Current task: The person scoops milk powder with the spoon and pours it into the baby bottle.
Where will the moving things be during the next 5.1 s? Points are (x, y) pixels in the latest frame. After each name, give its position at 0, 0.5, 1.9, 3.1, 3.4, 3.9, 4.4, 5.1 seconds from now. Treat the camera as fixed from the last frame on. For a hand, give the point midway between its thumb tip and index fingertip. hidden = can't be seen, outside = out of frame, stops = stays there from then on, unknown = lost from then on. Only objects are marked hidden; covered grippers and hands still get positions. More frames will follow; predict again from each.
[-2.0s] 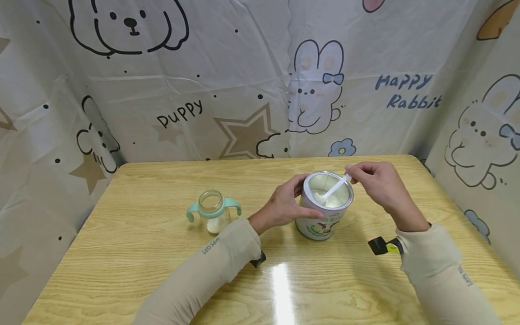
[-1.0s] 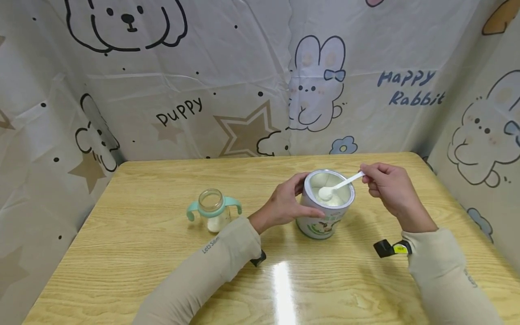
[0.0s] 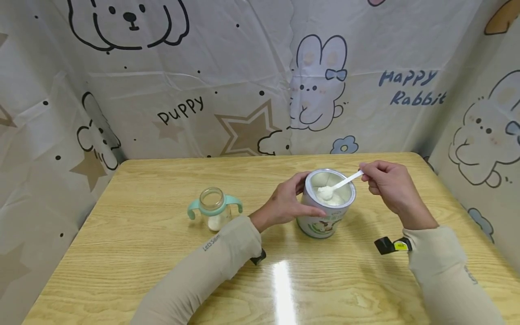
white plastic measuring spoon: (340, 184) (342, 185) (339, 167) (304, 158) (294, 158) (274, 160) (257, 161) (234, 165)
left hand: (319, 193) (319, 193) (291, 185) (252, 174) (241, 175) (222, 177) (215, 187) (215, 195)
right hand: (356, 169) (357, 169) (355, 152) (321, 143) (310, 142) (291, 144) (275, 145) (252, 149)

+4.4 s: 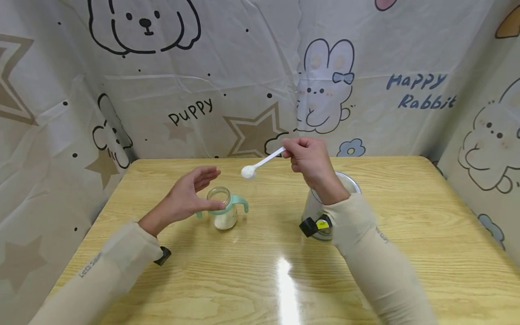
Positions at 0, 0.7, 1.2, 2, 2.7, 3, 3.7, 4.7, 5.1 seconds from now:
white plastic measuring spoon: (263, 162) (241, 165) (232, 176) (228, 189) (229, 188) (234, 179) (265, 160) (341, 160) (349, 165)
left hand: (222, 186) (222, 194) (226, 198) (226, 200) (225, 199) (224, 189) (236, 184) (274, 182) (288, 187)
right hand: (282, 146) (259, 150) (246, 160) (239, 177) (243, 174) (251, 165) (287, 146) (361, 149) (369, 153)

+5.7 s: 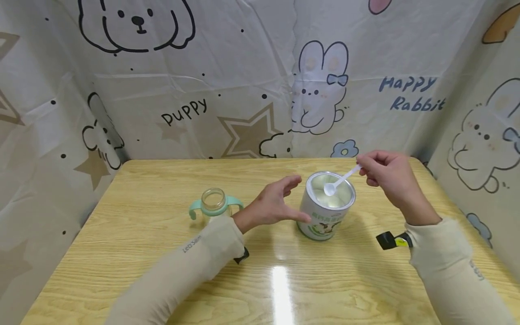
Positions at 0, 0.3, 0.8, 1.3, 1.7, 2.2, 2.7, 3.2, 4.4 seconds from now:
white plastic measuring spoon: (341, 180) (334, 187) (331, 199) (332, 199) (330, 201) (331, 194) (332, 198) (334, 187) (341, 172)
left hand: (304, 196) (312, 197) (317, 197) stops
right hand: (353, 162) (346, 167) (345, 174) (332, 201) (330, 207) (336, 187) (333, 192) (347, 171) (357, 158)

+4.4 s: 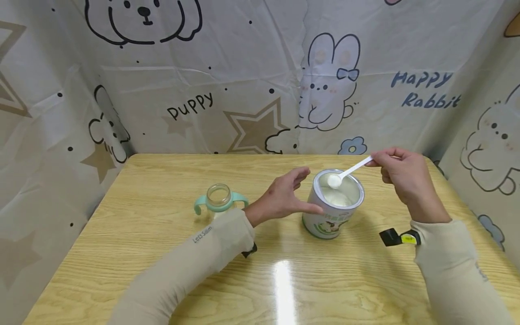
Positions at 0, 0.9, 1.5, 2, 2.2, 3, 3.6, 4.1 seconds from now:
white plastic measuring spoon: (349, 171) (323, 156) (300, 155) (272, 154) (259, 158) (234, 176) (230, 189) (231, 190)
left hand: (314, 188) (283, 176) (248, 166) (227, 175) (224, 181) (222, 195) stops
right hand: (367, 156) (343, 144) (320, 143) (294, 143) (281, 145) (255, 166) (246, 185) (245, 191)

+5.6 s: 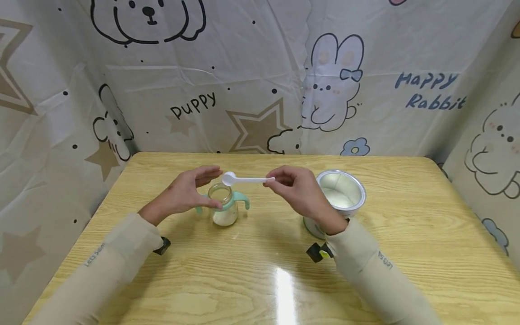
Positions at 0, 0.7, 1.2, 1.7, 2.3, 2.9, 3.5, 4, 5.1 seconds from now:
white plastic measuring spoon: (246, 180) (295, 156) (330, 158) (354, 167) (351, 187) (337, 188) (334, 191) (348, 183) (356, 174)
left hand: (222, 185) (252, 174) (286, 179) (304, 188) (326, 195) (331, 195) (330, 195) (330, 195) (311, 184)
right hand: (266, 182) (318, 159) (351, 160) (377, 168) (369, 180) (342, 182) (339, 180) (366, 173) (378, 167)

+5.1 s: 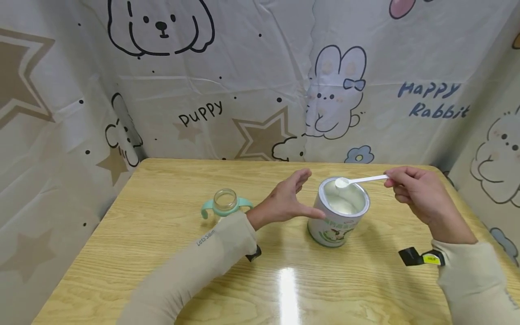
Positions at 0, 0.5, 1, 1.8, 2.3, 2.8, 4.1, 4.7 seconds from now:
white plastic measuring spoon: (360, 180) (353, 173) (334, 166) (301, 162) (283, 162) (263, 169) (239, 192) (239, 192)
left hand: (315, 190) (294, 186) (264, 178) (235, 188) (232, 200) (232, 204) stops
right hand: (382, 173) (375, 165) (355, 159) (322, 154) (305, 155) (284, 160) (257, 186) (259, 187)

